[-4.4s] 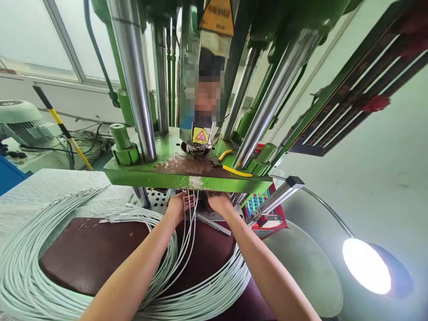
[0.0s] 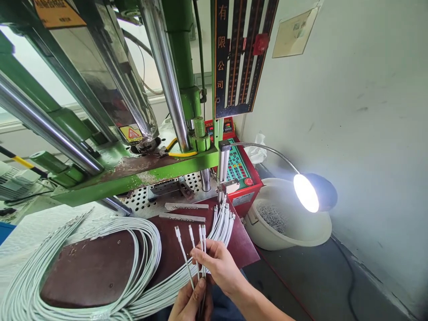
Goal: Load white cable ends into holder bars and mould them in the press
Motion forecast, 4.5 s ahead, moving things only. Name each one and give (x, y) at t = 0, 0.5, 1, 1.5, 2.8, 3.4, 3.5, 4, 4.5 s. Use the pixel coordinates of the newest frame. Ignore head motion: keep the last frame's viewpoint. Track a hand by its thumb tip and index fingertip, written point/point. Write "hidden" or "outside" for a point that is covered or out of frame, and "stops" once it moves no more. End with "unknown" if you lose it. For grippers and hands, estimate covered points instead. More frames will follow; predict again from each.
large coiled white cable bundle: (100, 312) (100, 312) (100, 312) (100, 312) outside (79, 317) (75, 319) (89, 313) (89, 313)
right hand: (190, 249)/(194, 263) (188, 251)/(189, 266) (191, 248)/(187, 263) (185, 232)/(186, 233) (200, 238)/(213, 242) (190, 262)/(189, 249) (191, 266)/(189, 250) (190, 258)/(187, 235) (188, 239)/(191, 239)

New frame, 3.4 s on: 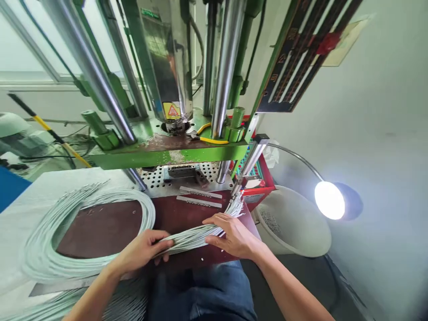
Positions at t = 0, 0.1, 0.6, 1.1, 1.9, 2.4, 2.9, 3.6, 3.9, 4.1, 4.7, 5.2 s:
metal holder bar: (199, 202) (199, 202) (199, 202) (199, 202) (199, 202) (199, 202) (190, 201) (213, 214) stops
bunch of four white cables: hidden hidden (181, 227) (183, 232) (230, 256) (222, 255) (210, 261) (214, 269) (215, 271) (216, 270) (218, 267) (218, 267)
left hand: (177, 245)/(169, 260) (175, 243)/(169, 257) (167, 237)/(159, 251) (162, 241)/(163, 256) (237, 256)/(241, 265) (229, 237)/(230, 250) (213, 239)/(217, 236) (225, 236)/(222, 250) (228, 238)/(223, 251) (229, 235)/(223, 248) (228, 237)/(223, 243) (224, 233)/(222, 250)
right hand: (207, 240)/(205, 229) (207, 243)/(205, 230) (206, 238)/(202, 217) (211, 218)/(208, 221) (221, 217)/(204, 226) (215, 225)/(204, 222) (195, 206)/(196, 202) (215, 216)/(207, 211) (215, 219)/(206, 212) (213, 219)/(205, 211) (218, 219)/(210, 212) (217, 221)/(207, 213)

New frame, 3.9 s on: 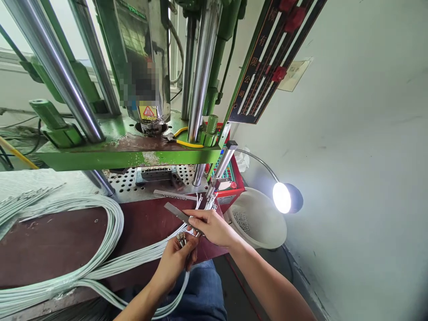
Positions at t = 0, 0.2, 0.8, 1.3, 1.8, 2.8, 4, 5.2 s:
bunch of four white cables: (187, 272) (187, 271) (190, 268) (190, 267) (188, 269) (194, 264) (192, 265) (193, 258)
left hand: (200, 238)/(195, 252) (201, 235)/(196, 248) (200, 237)/(196, 244) (197, 233)/(194, 250) (198, 232)/(194, 252) (186, 234)/(191, 237) (191, 229)/(185, 244) (189, 224)/(185, 242)
right hand: (188, 221)/(180, 214) (187, 221)/(180, 214) (192, 220)/(184, 214) (190, 222)/(181, 215) (189, 224)/(181, 217) (195, 220)/(186, 215) (193, 223)/(183, 215) (197, 220)/(188, 214)

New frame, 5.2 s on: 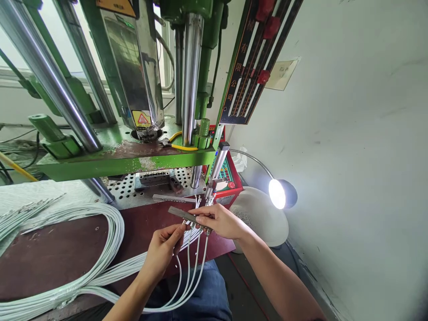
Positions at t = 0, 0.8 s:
left hand: (187, 225)/(184, 243) (192, 223)/(194, 234)

